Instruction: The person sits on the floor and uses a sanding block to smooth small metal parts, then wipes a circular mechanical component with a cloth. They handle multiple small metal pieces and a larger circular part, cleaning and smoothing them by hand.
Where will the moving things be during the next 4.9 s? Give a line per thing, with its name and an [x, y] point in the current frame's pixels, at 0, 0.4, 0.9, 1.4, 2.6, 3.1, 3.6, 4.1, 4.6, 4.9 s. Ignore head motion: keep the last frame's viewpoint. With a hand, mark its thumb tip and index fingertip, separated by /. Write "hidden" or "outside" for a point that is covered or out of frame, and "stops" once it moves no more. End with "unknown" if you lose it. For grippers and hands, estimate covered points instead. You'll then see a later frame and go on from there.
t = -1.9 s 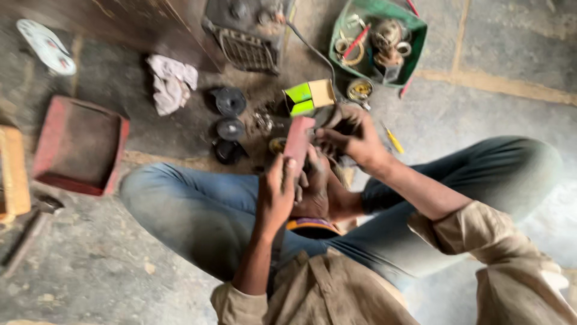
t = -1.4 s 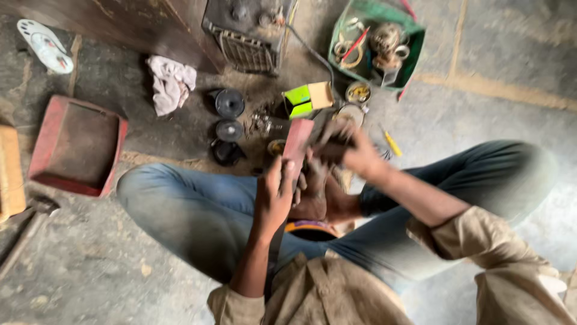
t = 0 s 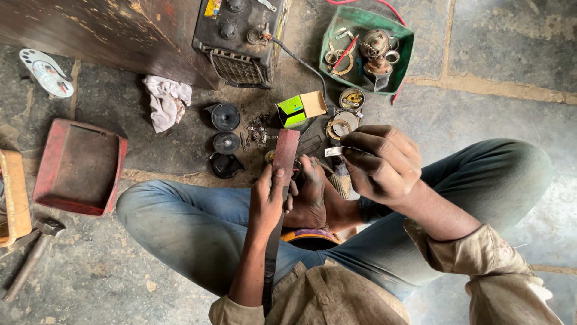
long flat file with reddish sandpaper: [279, 188] [282, 188] [285, 189] [284, 188] [285, 188] [256, 189] [256, 191] [260, 193] stops
small flat metal tab: [334, 152] [304, 156] [295, 157] [292, 168] hidden hidden hidden hidden hidden hidden
left hand: [282, 169]/[293, 174] [283, 172]/[293, 174] [287, 174]/[296, 181] [287, 175]/[295, 180] [287, 174]/[294, 179] [250, 168]/[263, 171] [250, 167]/[262, 172] [254, 170]/[265, 175] stops
right hand: [343, 146]/[350, 150] [316, 162]/[308, 154] [316, 167]/[298, 159] [319, 173]/[303, 167] [327, 177]/[307, 171] [333, 121]/[326, 111] [300, 101]/[308, 108] [304, 132]/[310, 115] [310, 139]/[302, 91] [306, 136]/[300, 93]

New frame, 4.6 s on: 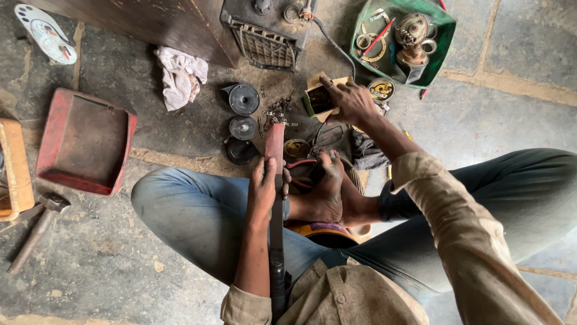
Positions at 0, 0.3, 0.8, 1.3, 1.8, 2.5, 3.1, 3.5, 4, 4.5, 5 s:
small lime-green cardboard box: [323, 98] [321, 98] [320, 94] [323, 96] [324, 99] [330, 98] [321, 100] [330, 89] stops
bunch of small metal parts: [320, 99] [319, 99] [318, 92] [305, 101] [294, 109] [295, 111] [293, 109] [287, 112] stops
right hand: [325, 126]/[321, 75] [322, 123]/[321, 77] [316, 112]/[324, 74] [315, 111]/[306, 86] [326, 110]/[314, 103] [322, 98]/[316, 87] [322, 119]/[321, 82] [321, 107]/[335, 66] [332, 106]/[359, 87] [314, 122]/[313, 121] [302, 112]/[310, 106]

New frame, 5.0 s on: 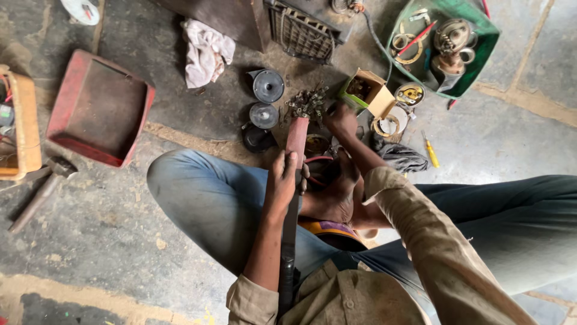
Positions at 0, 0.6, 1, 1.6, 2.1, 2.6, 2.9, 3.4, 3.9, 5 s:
small flat metal tab: hidden hidden [339, 83] [353, 121] [355, 143] [356, 141] [357, 141] hidden hidden hidden
right hand: [321, 107]/[330, 101] [322, 114]/[326, 109] [337, 94]/[349, 77] [362, 125]/[363, 114] [362, 145]/[370, 137] [367, 133]/[373, 129] [365, 130]/[371, 126] [339, 88]/[342, 72] [325, 107]/[326, 99] [319, 106]/[322, 102]

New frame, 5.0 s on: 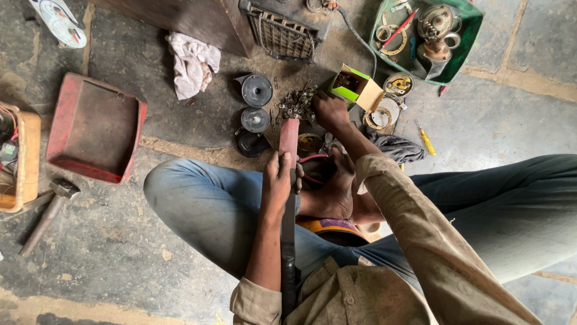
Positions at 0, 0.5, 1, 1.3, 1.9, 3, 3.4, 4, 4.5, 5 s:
small flat metal tab: hidden [303, 77] [326, 83] [329, 111] [338, 128] hidden hidden hidden hidden hidden
right hand: [311, 105]/[314, 100] [304, 83]/[304, 86] [327, 93]/[330, 85] [333, 116]/[338, 104] [343, 133]/[347, 122] [325, 102]/[323, 94] [324, 117]/[330, 110] [314, 122]/[319, 111] [304, 116]/[309, 113] [326, 63]/[325, 40]

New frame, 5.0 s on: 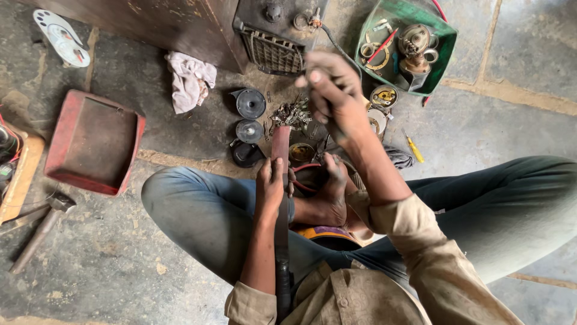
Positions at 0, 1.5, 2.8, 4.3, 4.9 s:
long flat file with reddish sandpaper: [282, 182] [277, 182] [313, 178] stops
small flat metal tab with a hole: [306, 69] hidden [330, 150] [335, 138] [325, 163]
left hand: [280, 158]/[288, 168] [277, 156]/[284, 166] [321, 164]/[322, 166] [320, 167]/[320, 167] [315, 170]/[313, 160]
right hand: [314, 75]/[312, 55] [297, 98]/[301, 88] [350, 170]/[333, 153] [354, 172]/[339, 159] [351, 166]/[345, 158]

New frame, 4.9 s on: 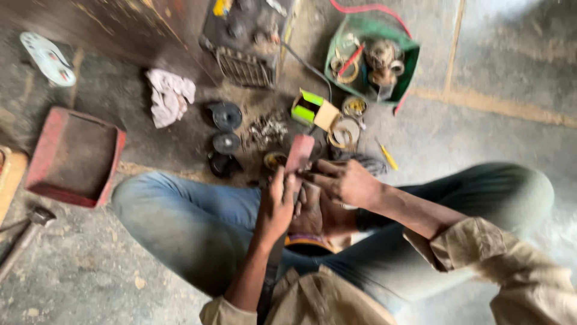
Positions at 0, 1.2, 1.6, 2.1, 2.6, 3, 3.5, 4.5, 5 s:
small flat metal tab with a hole: [302, 172] hidden [302, 165] [301, 168] [300, 170] [300, 172] [302, 163] [305, 145] [350, 109]
left hand: [291, 179]/[291, 170] [295, 187]/[294, 169] [297, 182]/[287, 165] [295, 180]/[297, 186] [292, 182]/[283, 169] [293, 177]/[297, 178] [294, 183]/[297, 184] [293, 169]/[291, 176] [289, 172]/[297, 178]
right hand: [327, 175]/[320, 167] [329, 172]/[314, 156] [331, 174]/[322, 165] [329, 173]/[316, 160] [330, 176]/[317, 153] [332, 179]/[322, 168] [330, 175]/[323, 164] [330, 195]/[324, 175] [361, 116]/[350, 113]

